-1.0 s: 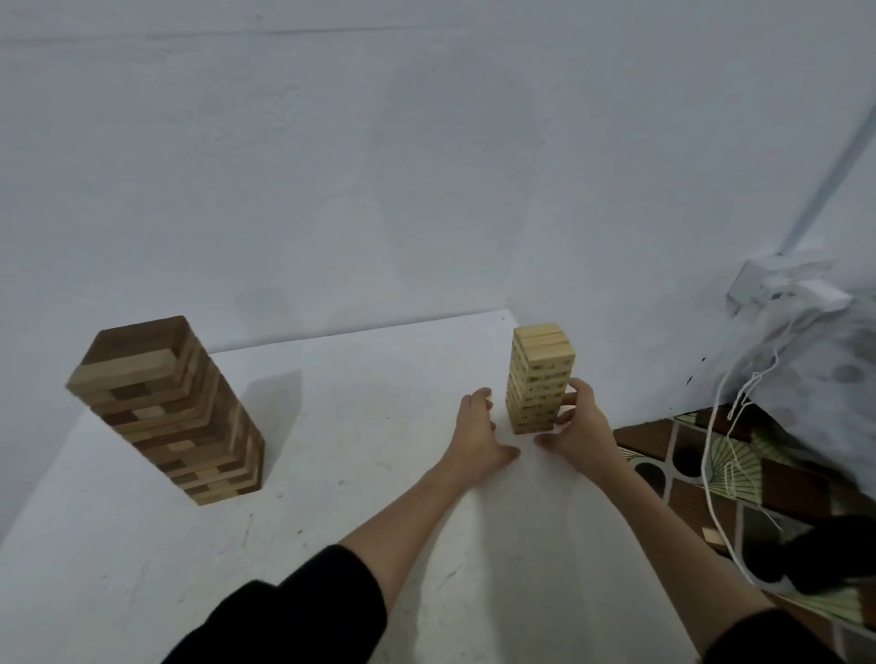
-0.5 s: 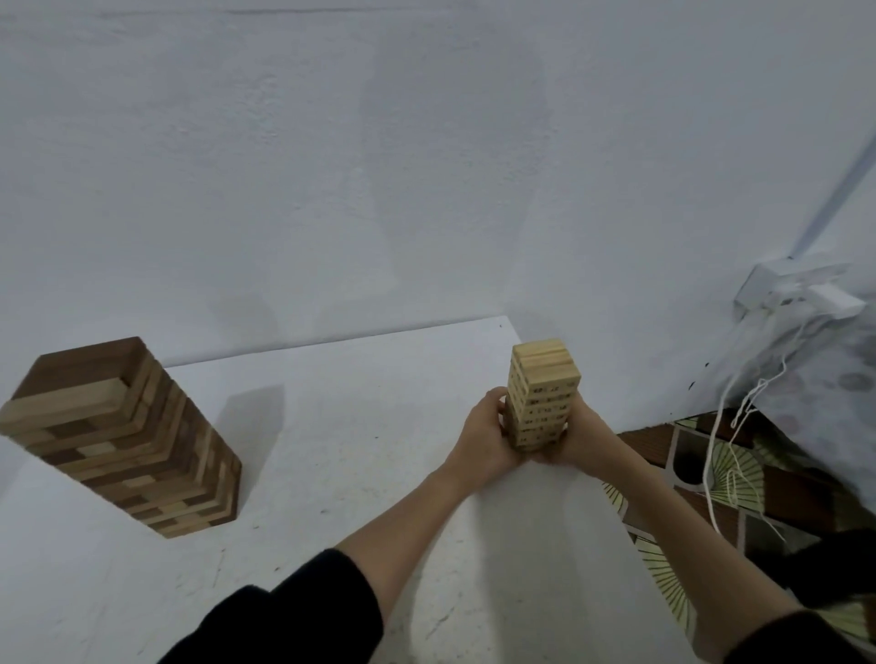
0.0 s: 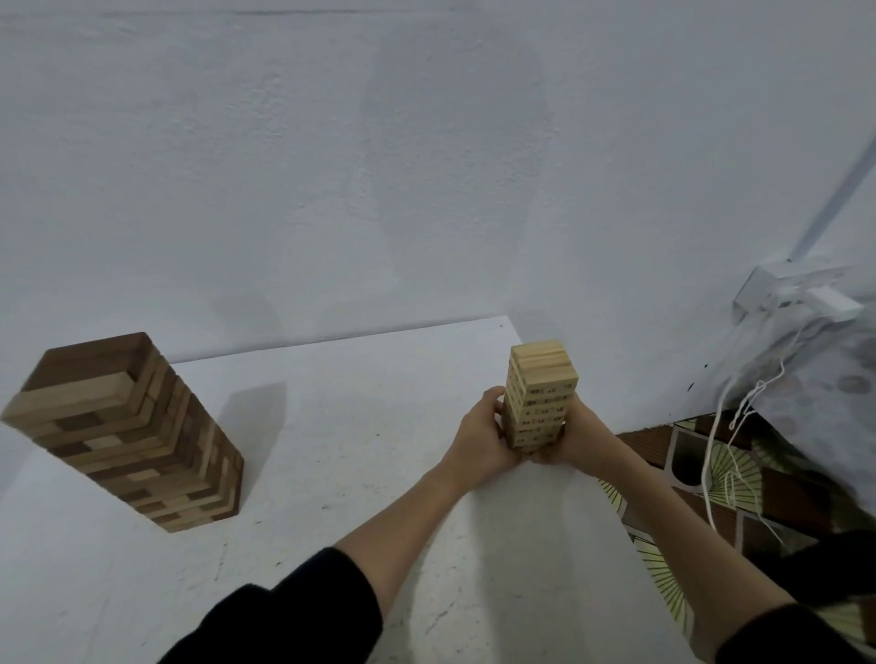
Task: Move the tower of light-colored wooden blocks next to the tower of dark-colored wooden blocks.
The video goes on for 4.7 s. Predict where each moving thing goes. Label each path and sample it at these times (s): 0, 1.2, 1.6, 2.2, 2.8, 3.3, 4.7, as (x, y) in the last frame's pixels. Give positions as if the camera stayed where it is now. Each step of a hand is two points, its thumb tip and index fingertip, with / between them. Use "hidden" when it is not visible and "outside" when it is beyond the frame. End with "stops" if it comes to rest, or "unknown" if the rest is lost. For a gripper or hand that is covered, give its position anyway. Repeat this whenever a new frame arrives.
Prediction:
light-colored wooden block tower: (538, 397) (356, 424) (350, 421) (348, 425) (350, 425) (350, 425) (356, 419)
left hand: (530, 450)/(517, 400) (360, 490)/(341, 427) (364, 494)/(346, 416) (343, 465)/(312, 388) (343, 463)/(314, 384) (345, 461)/(318, 384) (351, 486)/(340, 413)
right hand: (526, 458)/(535, 385) (353, 493)/(376, 404) (337, 493)/(371, 391) (352, 470)/(366, 367) (357, 462)/(366, 367) (354, 462)/(365, 369) (361, 482)/(365, 400)

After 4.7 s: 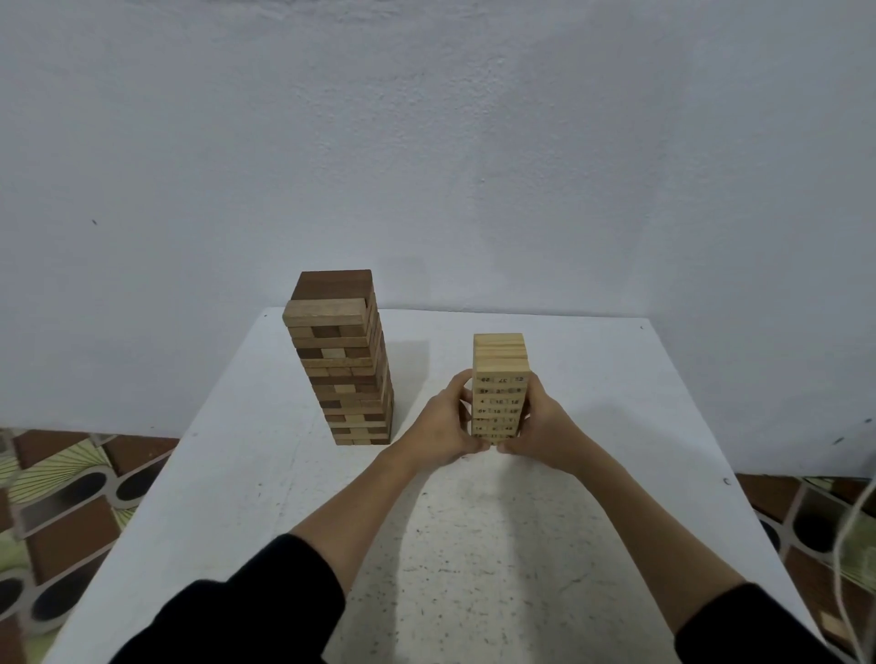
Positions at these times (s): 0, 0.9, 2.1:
left hand: (488, 445)/(484, 378) (491, 427)/(471, 348) (493, 414)/(480, 340)
right hand: (496, 444)/(507, 371) (512, 429)/(531, 339) (497, 419)/(516, 336)

